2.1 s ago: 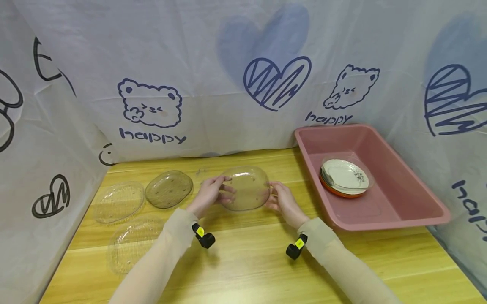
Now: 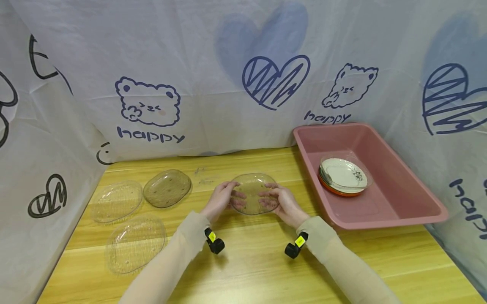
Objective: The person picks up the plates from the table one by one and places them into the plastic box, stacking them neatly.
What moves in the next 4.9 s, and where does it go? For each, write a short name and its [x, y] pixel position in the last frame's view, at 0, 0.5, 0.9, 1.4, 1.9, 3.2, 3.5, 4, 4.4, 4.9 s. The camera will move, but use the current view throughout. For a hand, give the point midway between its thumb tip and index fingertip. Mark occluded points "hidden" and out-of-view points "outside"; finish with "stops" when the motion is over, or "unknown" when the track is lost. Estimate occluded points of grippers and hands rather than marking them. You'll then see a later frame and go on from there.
smoky transparent oval plate: [253, 193] [255, 191] [258, 185] [270, 171] [293, 156] [339, 148] [341, 149] [351, 156] [352, 158] [350, 161]
left hand: [237, 181] [234, 174] [232, 168] [236, 163] [252, 160] [307, 185] [317, 195] [320, 201] stops
right hand: [264, 186] [266, 184] [271, 178] [282, 166] [303, 155] [345, 149] [348, 151] [358, 152] stops

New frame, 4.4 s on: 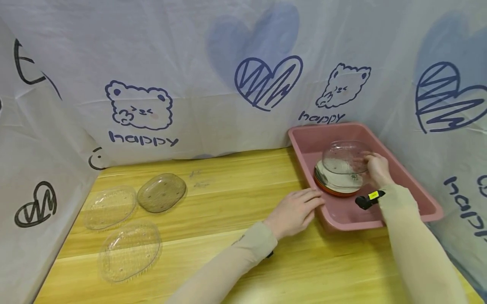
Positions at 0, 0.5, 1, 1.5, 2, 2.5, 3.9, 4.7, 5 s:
smoky transparent oval plate: [347, 158] [345, 161] [345, 163] [343, 165] [342, 168] [342, 171] stops
left hand: [315, 202] [314, 201] [315, 201] [315, 201] [315, 201] [315, 201] [314, 202] [305, 196] [288, 191]
right hand: [355, 153] [353, 153] [354, 154] [354, 154] [355, 156] [358, 162] [354, 175] [355, 159] [348, 154]

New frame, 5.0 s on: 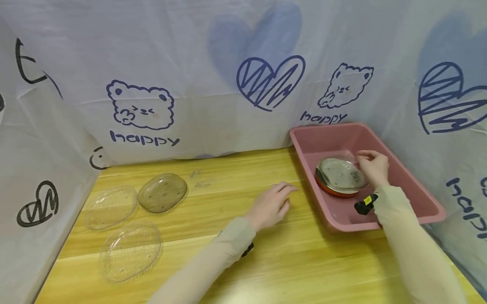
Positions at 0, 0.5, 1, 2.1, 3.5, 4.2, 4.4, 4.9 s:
smoky transparent oval plate: [163, 193] [163, 193] [163, 193] [162, 191] [169, 191] [199, 196] [203, 198] [204, 199]
left hand: [289, 191] [256, 183] [223, 177] [198, 187] [201, 191] [220, 201] [222, 201] [203, 178]
right hand: [350, 154] [329, 142] [285, 141] [245, 177] [242, 187] [240, 190] stops

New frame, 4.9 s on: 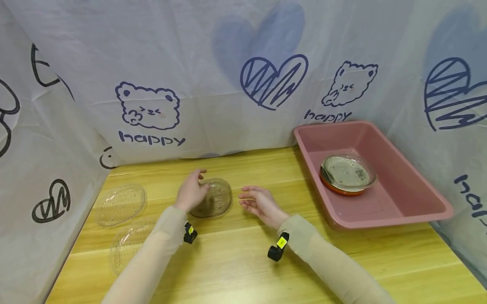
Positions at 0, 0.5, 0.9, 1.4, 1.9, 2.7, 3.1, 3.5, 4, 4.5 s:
smoky transparent oval plate: [209, 198] [209, 198] [209, 197] [210, 197] [210, 197] [214, 197] [218, 197] [221, 196] [231, 192] [246, 190]
left hand: [209, 176] [195, 181] [193, 190] [196, 195] [195, 193] [199, 189] [203, 188] [207, 188] [217, 184] [229, 181]
right hand: [241, 190] [242, 187] [240, 187] [238, 188] [238, 188] [241, 189] [243, 190] [248, 189] [258, 186] [263, 180]

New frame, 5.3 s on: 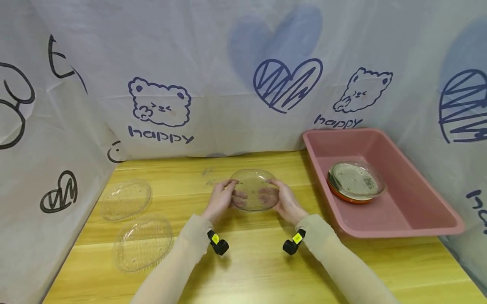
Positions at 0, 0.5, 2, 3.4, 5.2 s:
smoky transparent oval plate: [254, 190] [254, 190] [267, 176] [342, 149] [360, 171]
left hand: [237, 180] [237, 179] [238, 173] [310, 189] [336, 209]
right hand: [264, 179] [265, 180] [279, 172] [350, 147] [370, 159]

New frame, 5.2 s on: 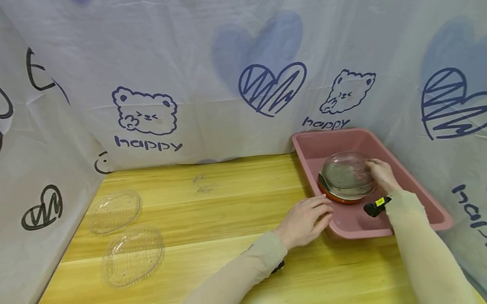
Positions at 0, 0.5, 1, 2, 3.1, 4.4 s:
left hand: [326, 210] [326, 210] [326, 210] [326, 210] [326, 209] [236, 186]
right hand: [359, 159] [360, 159] [363, 164] [359, 174] [359, 171] [295, 152]

